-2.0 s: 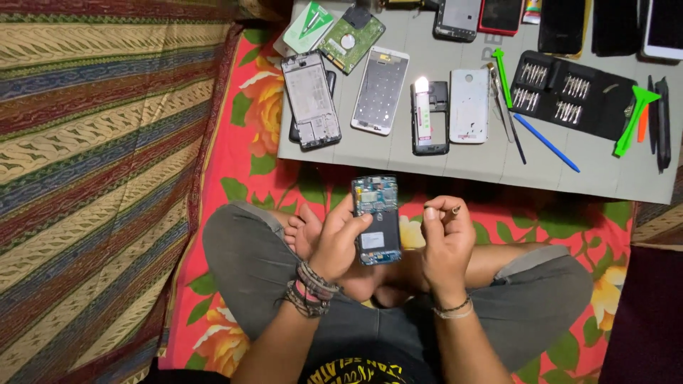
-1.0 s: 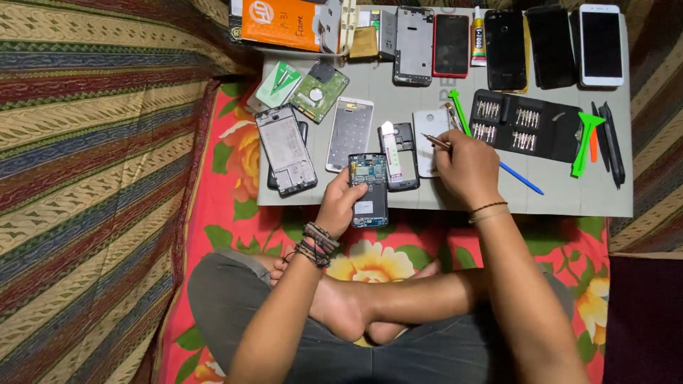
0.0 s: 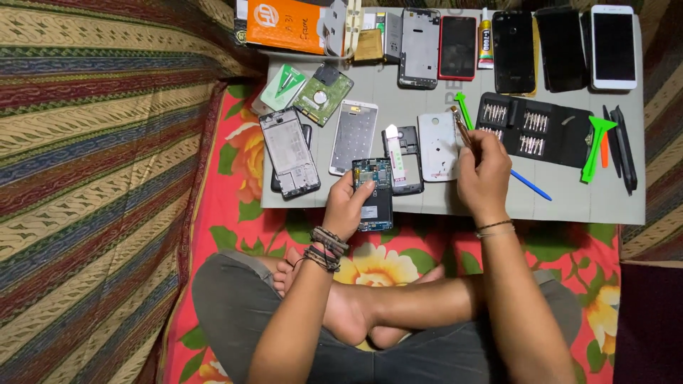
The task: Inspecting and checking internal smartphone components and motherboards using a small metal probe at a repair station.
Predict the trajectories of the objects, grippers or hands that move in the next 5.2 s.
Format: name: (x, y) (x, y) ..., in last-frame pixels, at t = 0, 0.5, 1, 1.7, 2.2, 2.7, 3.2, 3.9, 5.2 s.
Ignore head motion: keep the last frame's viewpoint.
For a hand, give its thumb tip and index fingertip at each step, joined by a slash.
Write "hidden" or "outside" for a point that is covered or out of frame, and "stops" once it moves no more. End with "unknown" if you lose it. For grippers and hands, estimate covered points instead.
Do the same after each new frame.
opened smartphone with exposed blue motherboard: (374, 194) (386, 172) (385, 173) (356, 150) (354, 147) (303, 188) (302, 179) (274, 191) (371, 173)
thin copper-colored screwdriver probe: (465, 134) (474, 142) (475, 146) (472, 146) (470, 144) (415, 127) (363, 94) (380, 95) (494, 144)
white-framed phone screen panel: (354, 137) (354, 137) (354, 137) (354, 137) (354, 137) (354, 137) (347, 118) (353, 131) (296, 157)
left hand: (368, 184)/(373, 178) (384, 162)/(388, 155) (382, 161)/(386, 155) (361, 138)/(336, 119) (353, 140)/(334, 113) (299, 177)/(278, 154) (296, 168)/(275, 149) (267, 182)/(242, 164) (367, 176)/(358, 141)
right hand: (464, 150)/(465, 137) (474, 152)/(474, 147) (475, 149)/(470, 143) (472, 148)/(465, 145) (475, 149)/(467, 142) (384, 158)/(396, 138) (322, 150)/(358, 104) (340, 154)/(370, 102) (459, 173)/(481, 145)

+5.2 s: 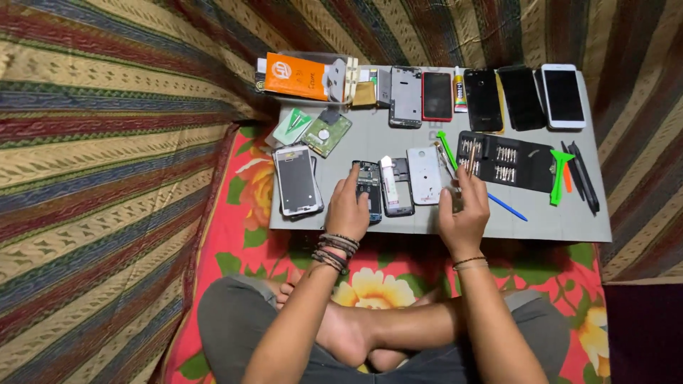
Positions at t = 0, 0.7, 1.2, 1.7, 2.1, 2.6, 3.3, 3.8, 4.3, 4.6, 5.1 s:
thin copper-colored screwdriver probe: (471, 162) (467, 170) (464, 155) (466, 169) (468, 170) (469, 170) (466, 194) (381, 246) (384, 263) (394, 263) (394, 262)
left hand: (364, 195)/(355, 165) (379, 190)/(362, 163) (375, 188)/(373, 167) (427, 167)/(427, 162) (424, 167)/(425, 166) (422, 163)/(422, 160) (351, 172)/(356, 172) (337, 218)/(344, 213) (347, 238)/(351, 233) (356, 241)/(362, 235) (357, 239)/(365, 231)
right hand: (444, 189)/(460, 164) (447, 191)/(455, 170) (464, 174)/(455, 163) (468, 181)/(464, 173) (470, 180)/(465, 173) (470, 179)/(465, 172) (465, 205)/(466, 199) (386, 267)/(387, 251) (389, 280)/(390, 263) (405, 275)/(398, 261) (391, 274)/(395, 259)

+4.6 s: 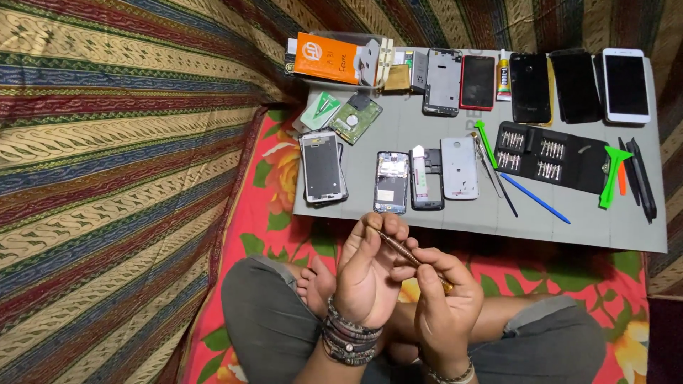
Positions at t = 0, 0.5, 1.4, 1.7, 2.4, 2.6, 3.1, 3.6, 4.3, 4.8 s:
thin copper-colored screwdriver probe: (411, 257) (411, 256) (430, 216) (445, 185) (424, 166) (424, 166) (421, 165) (421, 165) (408, 159) hidden
left hand: (374, 232)/(380, 226) (375, 230)/(383, 223) (399, 217)/(401, 205) (406, 205)/(402, 185) (414, 210)/(400, 176) (414, 209)/(399, 176) (415, 209)/(399, 176) (414, 210)/(400, 176) (416, 211)/(401, 179) (413, 218)/(405, 182)
right hand: (422, 270)/(415, 255) (407, 267)/(412, 253) (434, 225)/(438, 215) (448, 187)/(452, 186) (424, 162)/(427, 157) (424, 163)/(427, 157) (422, 163)/(425, 159) (422, 162)/(425, 157) (409, 148)/(430, 151) (412, 154)/(420, 151)

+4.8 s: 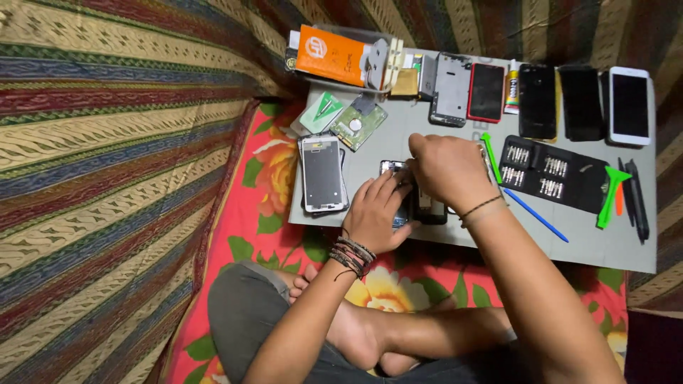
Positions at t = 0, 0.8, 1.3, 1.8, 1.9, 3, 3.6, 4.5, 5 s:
thin copper-colored screwdriver probe: hidden hidden hidden (414, 167) (447, 153) (482, 204) (483, 202) (449, 280) (446, 286)
left hand: (413, 224)/(408, 187) (414, 224)/(406, 189) (414, 225)/(408, 186) (416, 225)/(407, 188) (418, 225)/(409, 189) (421, 226)/(413, 189) (420, 228)/(412, 189) (407, 268)/(419, 257) (402, 268)/(412, 263)
right hand: (417, 160)/(425, 157) (414, 159)/(429, 151) (412, 161)/(429, 154) (422, 164)/(437, 162) (459, 159)/(463, 160) (482, 203)/(483, 203) (484, 202)/(485, 202) (460, 290)/(454, 281) (453, 295)/(450, 287)

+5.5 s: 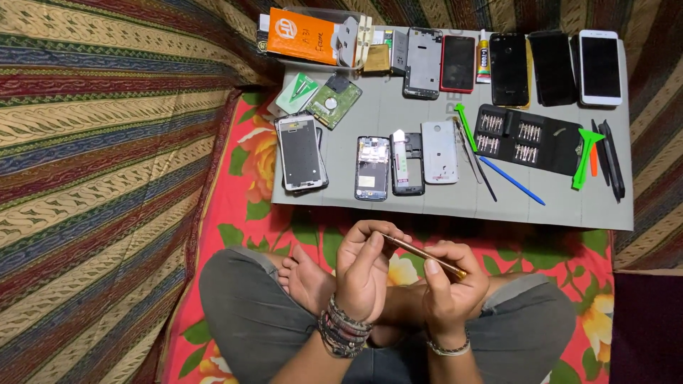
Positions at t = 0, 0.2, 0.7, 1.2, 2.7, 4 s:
thin copper-colored screwdriver probe: (425, 255) (425, 259) (420, 259) (418, 245) (385, 137) hidden
left hand: (378, 237)/(387, 229) (379, 240)/(386, 232) (374, 244)/(381, 235) (375, 235)/(374, 213) (387, 195)/(372, 165) (389, 194)/(374, 159)
right hand: (432, 264)/(432, 252) (431, 270)/(432, 258) (417, 264)/(421, 255) (420, 251)/(422, 244) (376, 141)/(384, 136) (359, 127)/(370, 119)

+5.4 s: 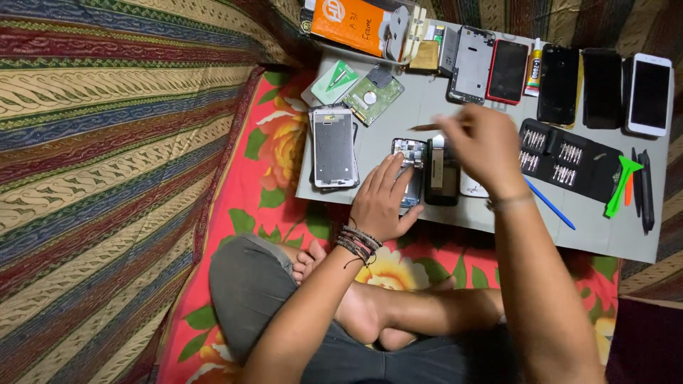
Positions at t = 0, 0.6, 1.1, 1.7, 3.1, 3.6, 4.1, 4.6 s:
thin copper-colored screwdriver probe: (432, 127) (499, 181) (502, 178) (501, 177) (515, 178) (515, 179) (503, 184) (504, 182)
small white labeled strip: (438, 165) (438, 165) (438, 165) (433, 163) (438, 120) stops
left hand: (423, 203)/(411, 167) (421, 202)/(410, 166) (440, 172)/(442, 126) (435, 151)/(438, 133) (436, 175)/(432, 141) (440, 204)/(435, 159) (424, 206)/(420, 171) (406, 213)/(400, 181)
right hand: (442, 124)/(455, 131) (479, 202)/(482, 185) (475, 198)/(485, 182) (475, 199)/(485, 184) (483, 202)/(499, 184) (497, 203)/(505, 182) (490, 203)/(500, 186) (458, 206)/(468, 192)

